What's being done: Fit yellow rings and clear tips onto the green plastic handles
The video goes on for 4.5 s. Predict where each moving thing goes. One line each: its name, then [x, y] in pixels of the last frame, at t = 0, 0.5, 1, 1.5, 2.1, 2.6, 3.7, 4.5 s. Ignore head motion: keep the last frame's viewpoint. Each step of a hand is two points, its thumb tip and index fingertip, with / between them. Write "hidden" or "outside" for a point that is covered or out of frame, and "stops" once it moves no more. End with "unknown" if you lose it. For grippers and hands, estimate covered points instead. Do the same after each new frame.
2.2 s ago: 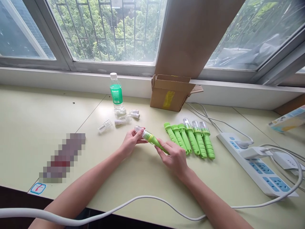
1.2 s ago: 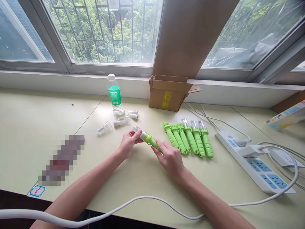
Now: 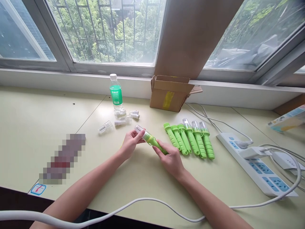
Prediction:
right hand: [155, 148]/[154, 140] [156, 146]/[157, 156] [155, 148]/[154, 140] [155, 147]/[150, 152] [155, 148]/[154, 140] [155, 148]/[152, 141] [156, 148]/[152, 153] [156, 149]/[154, 140]

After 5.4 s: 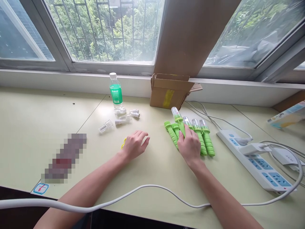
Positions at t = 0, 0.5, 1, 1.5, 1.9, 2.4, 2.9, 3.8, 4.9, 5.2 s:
green handle with clear tip: [181, 124] [176, 125] [173, 124] [171, 125] [174, 125] [181, 126] [180, 128] stops
green plastic handle: hidden hidden [177, 125] [172, 128] [171, 136] stops
green plastic handle: [177, 132] [174, 132] [170, 135] [168, 136] stops
green plastic handle: [172, 135] [170, 135] [165, 135] [161, 135] stops
right hand: [181, 132]/[184, 124] [177, 133]/[180, 125] [174, 133]/[177, 125] [172, 134]/[174, 126] [175, 134]/[178, 125] [180, 133]/[183, 125] [180, 137]/[176, 129] [176, 135]/[176, 132] [174, 134]/[177, 130] [172, 134]/[175, 128]

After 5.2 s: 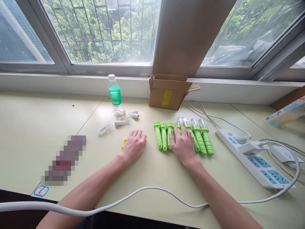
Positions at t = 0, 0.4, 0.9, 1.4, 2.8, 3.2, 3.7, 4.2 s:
left hand: [144, 141]/[144, 141] [131, 143]/[133, 140] [129, 145]/[135, 141] [131, 144]/[137, 142] [145, 141]/[146, 138] [144, 142]/[147, 138] [146, 142]/[146, 140] [146, 142]/[146, 141]
right hand: [171, 134]/[174, 128] [166, 137]/[167, 129] [166, 137]/[167, 132] [167, 137]/[168, 131] [170, 138]/[169, 131] [172, 138]/[170, 132] stops

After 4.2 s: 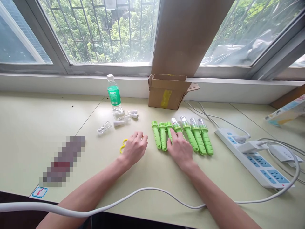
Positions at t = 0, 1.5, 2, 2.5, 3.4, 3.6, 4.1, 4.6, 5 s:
green plastic handle: [170, 134] [161, 131] [156, 135] [156, 135] [154, 138] [155, 138] [155, 138] stops
left hand: [146, 142]/[146, 141] [142, 134]/[140, 132] [141, 131]/[140, 131] [144, 134]/[143, 133] [142, 131]/[142, 132] [144, 132]/[143, 132] [144, 133]/[142, 133] [146, 134]/[144, 134] [146, 134]/[144, 132]
right hand: [171, 139]/[171, 130] [166, 140]/[163, 129] [165, 142]/[159, 132] [165, 142]/[158, 134] [163, 144]/[155, 135] stops

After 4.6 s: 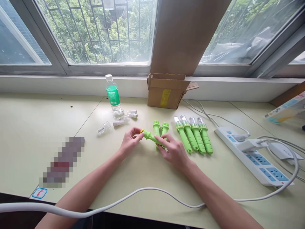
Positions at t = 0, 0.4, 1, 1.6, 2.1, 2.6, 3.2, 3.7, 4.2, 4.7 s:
left hand: [145, 134]/[143, 133] [145, 134]/[143, 132] [146, 136]/[143, 135] [147, 136]/[146, 135] [146, 135]/[144, 135] [149, 139]/[143, 135] [150, 142]/[143, 135] stops

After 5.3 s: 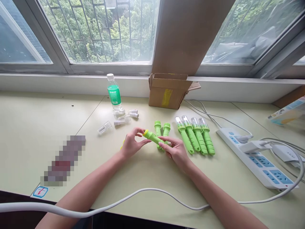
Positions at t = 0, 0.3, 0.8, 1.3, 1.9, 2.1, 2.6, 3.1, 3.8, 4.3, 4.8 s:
right hand: [159, 143]/[157, 139] [159, 143]/[157, 139] [161, 142]/[157, 139] [161, 142]/[157, 139] [162, 141]/[157, 140] [163, 141]/[157, 141] [162, 140]/[157, 143] [161, 140]/[155, 143] [160, 142]/[157, 148] stops

